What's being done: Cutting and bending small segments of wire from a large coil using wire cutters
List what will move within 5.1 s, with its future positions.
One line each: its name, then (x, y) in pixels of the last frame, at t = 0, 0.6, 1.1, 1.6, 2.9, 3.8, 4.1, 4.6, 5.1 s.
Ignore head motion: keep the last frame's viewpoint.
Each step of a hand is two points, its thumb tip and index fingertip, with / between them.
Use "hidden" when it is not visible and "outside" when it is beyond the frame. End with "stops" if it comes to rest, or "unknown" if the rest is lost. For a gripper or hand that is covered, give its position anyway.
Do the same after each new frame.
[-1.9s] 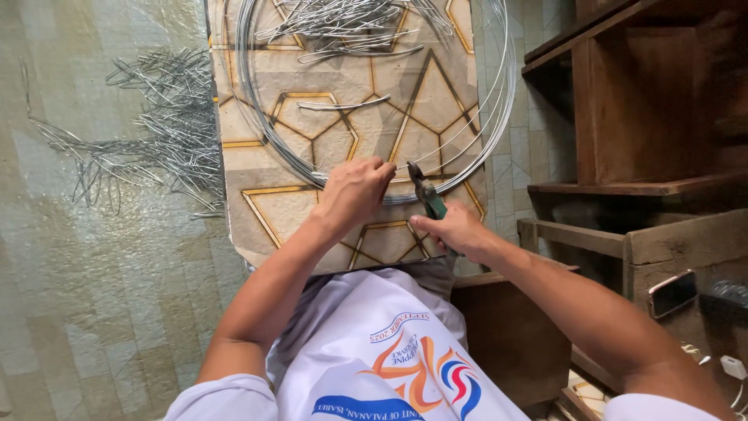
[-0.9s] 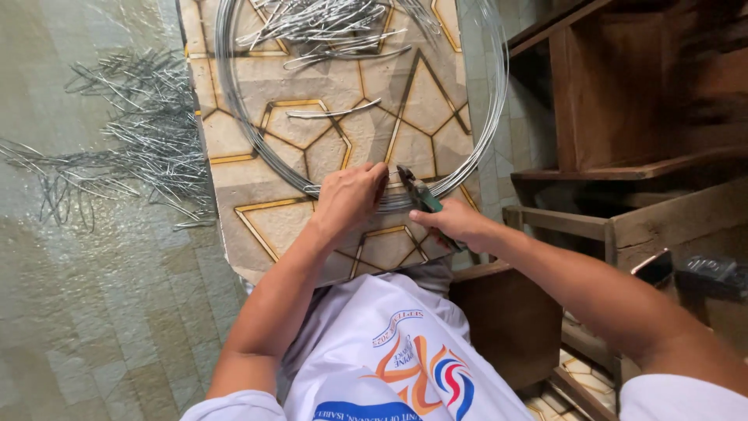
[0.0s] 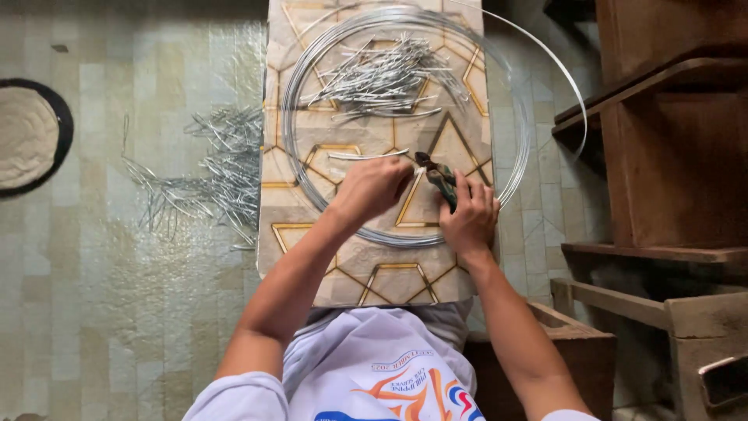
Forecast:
green-handled wire cutters: (441, 180) (442, 180) (432, 178) (445, 160) stops
large coil of silver wire: (403, 126) (402, 129) (402, 129) (402, 129) (392, 123) (413, 154) (401, 147) (402, 139) (400, 137)
small bunch of short wire segments: (367, 157) (358, 155) (354, 157) (365, 158) (353, 156) (362, 156) (361, 166) (361, 160) (367, 183)
left hand: (406, 181)/(404, 180) (379, 173)/(377, 153) (368, 177)/(371, 160) (368, 174)/(374, 158) (355, 166)/(362, 157) (357, 163)/(362, 156) (365, 171)/(370, 166) (368, 170)/(375, 152) (383, 195)/(387, 176)
right hand: (436, 197)/(456, 172) (433, 198)/(455, 172) (459, 183)/(472, 173) (546, 155)/(619, 152) (494, 160)/(499, 146) (460, 243)/(465, 233) (430, 233)/(440, 219) (391, 207)/(409, 194) (400, 208)/(406, 173)

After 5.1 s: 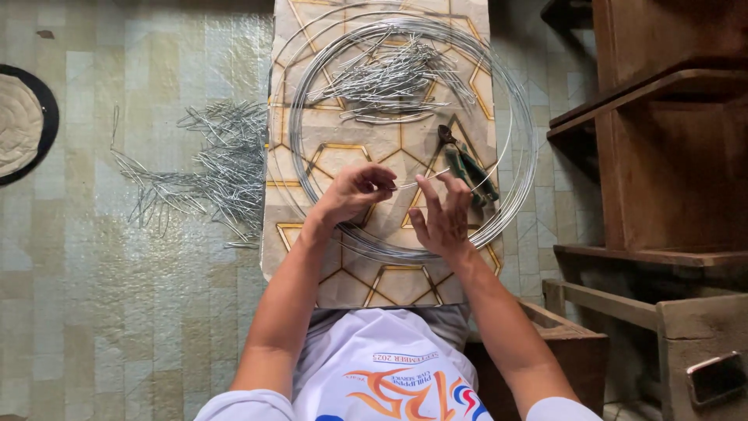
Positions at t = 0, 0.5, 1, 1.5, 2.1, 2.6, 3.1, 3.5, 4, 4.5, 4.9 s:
small bunch of short wire segments: (376, 185) (373, 177) (375, 176) (381, 180) (385, 183) (383, 180) (387, 181) stops
left hand: (393, 197)/(398, 179) (388, 184)/(386, 160) (383, 181)/(387, 170) (391, 188)/(394, 174) (391, 191)/(395, 176) (391, 190)/(392, 176) stops
right hand: (412, 211)/(418, 177) (413, 199)/(417, 189) (417, 199)/(422, 198) (421, 195)/(426, 194) (419, 195)/(425, 196) (420, 194)/(421, 193) (422, 192)/(422, 191) (419, 192)/(420, 191) (419, 193)/(422, 191) (420, 193)/(422, 190) (419, 191)/(426, 184)

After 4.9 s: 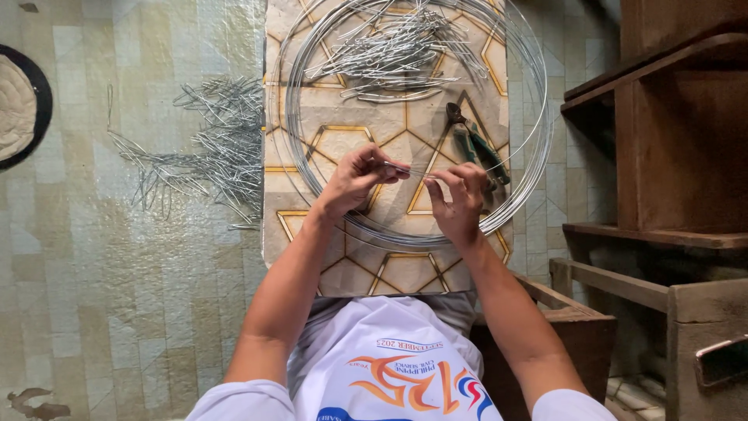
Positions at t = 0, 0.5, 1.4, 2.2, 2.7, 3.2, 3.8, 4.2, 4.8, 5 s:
left hand: (395, 171)/(395, 165) (381, 160)/(378, 154) (384, 162)/(382, 157) (385, 160)/(388, 153) (385, 160)/(392, 154) (386, 158)/(375, 143) (385, 155)/(378, 145) (385, 154)/(380, 145) (384, 157)/(381, 149) (385, 158)/(383, 151)
right hand: (426, 178)/(434, 170) (472, 166)/(507, 154) (471, 160)/(468, 158) (467, 166)/(464, 168) stops

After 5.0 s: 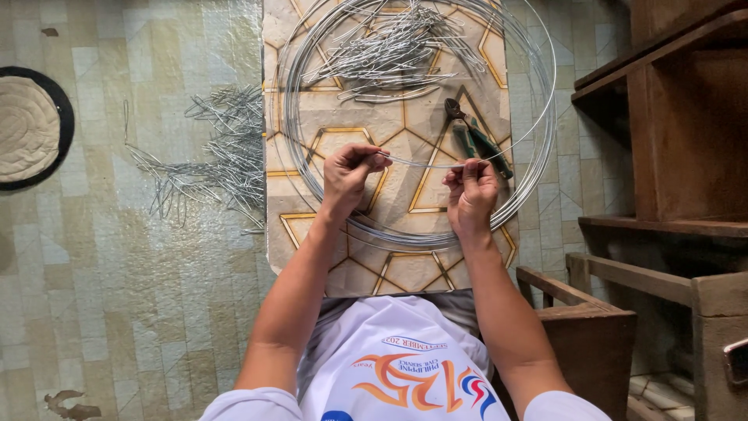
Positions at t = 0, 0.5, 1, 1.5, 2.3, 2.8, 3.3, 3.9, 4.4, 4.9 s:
green-handled wire cutters: (475, 139) (475, 139) (475, 139) (475, 139) (475, 139) (475, 139) (475, 139) (472, 138) (475, 139) (483, 171)
small bunch of short wire segments: (400, 160) (401, 163) (402, 163) (402, 163) (411, 170) (400, 172) stops
left hand: (382, 156)/(380, 149) (380, 158)/(382, 154) (379, 156)/(381, 154) (382, 158)/(382, 151) (438, 175)/(438, 169) (420, 176)/(430, 170) (417, 178)/(426, 174) (419, 183)/(424, 178) (420, 181)/(424, 178) (416, 179)/(424, 170)
right hand: (472, 161)/(469, 163) (476, 160)/(471, 162) (465, 164)/(464, 161) (464, 163)/(464, 165) (456, 160)/(454, 168) (442, 164)/(444, 168) (438, 165)/(442, 164) (474, 163)/(484, 151) (474, 160)/(486, 150) (483, 191)/(495, 191)

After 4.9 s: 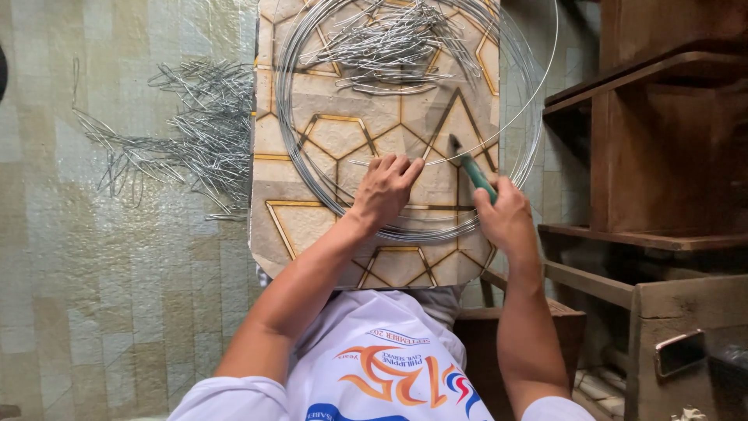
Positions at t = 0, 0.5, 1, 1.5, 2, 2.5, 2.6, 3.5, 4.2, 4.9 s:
green-handled wire cutters: (475, 173) (472, 212) (468, 207) (469, 206) (467, 205) (467, 211) (464, 205) (460, 201) (454, 218) (468, 228)
small bunch of short wire segments: (395, 166) (396, 165) (397, 164) (399, 164) (397, 164) (400, 166) (398, 166) (393, 168) (414, 154) (391, 151)
left hand: (411, 175)/(420, 167) (409, 172)/(421, 166) (409, 170)/(420, 168) (410, 170)/(420, 167) (410, 172)/(419, 166) (413, 177)/(423, 169) (412, 176)/(422, 170) (412, 178)/(413, 178) (432, 191)/(425, 186) (400, 163)/(393, 177)
right hand: (474, 193)/(483, 194) (484, 227)/(481, 232) (478, 228)/(475, 235) (480, 227)/(476, 231) (475, 227)/(474, 230) (471, 228)/(464, 205) (467, 218)/(461, 208) (461, 217)/(463, 207) (447, 223)/(446, 212) (478, 233)/(467, 227)

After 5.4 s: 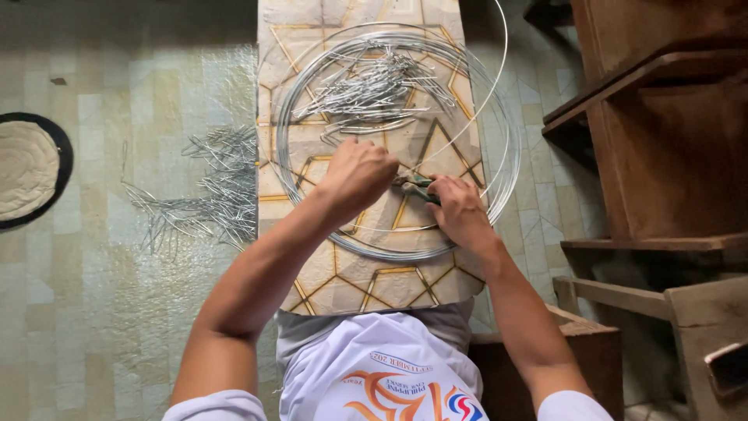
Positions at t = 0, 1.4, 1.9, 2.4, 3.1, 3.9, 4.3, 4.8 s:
small bunch of short wire segments: (354, 152) (401, 204) (398, 208) (385, 210) (391, 211) (393, 205) (387, 205) (387, 206)
left hand: (380, 171)/(384, 179) (412, 196)/(415, 187) (407, 199)/(406, 196) (410, 202)/(417, 191) stops
right hand: (425, 207)/(429, 192) (434, 177)/(430, 178) (431, 187)/(442, 169) (404, 190)/(440, 180) (417, 188)/(434, 181) (414, 187)/(423, 182) (426, 187)/(432, 184) (430, 187)/(432, 185)

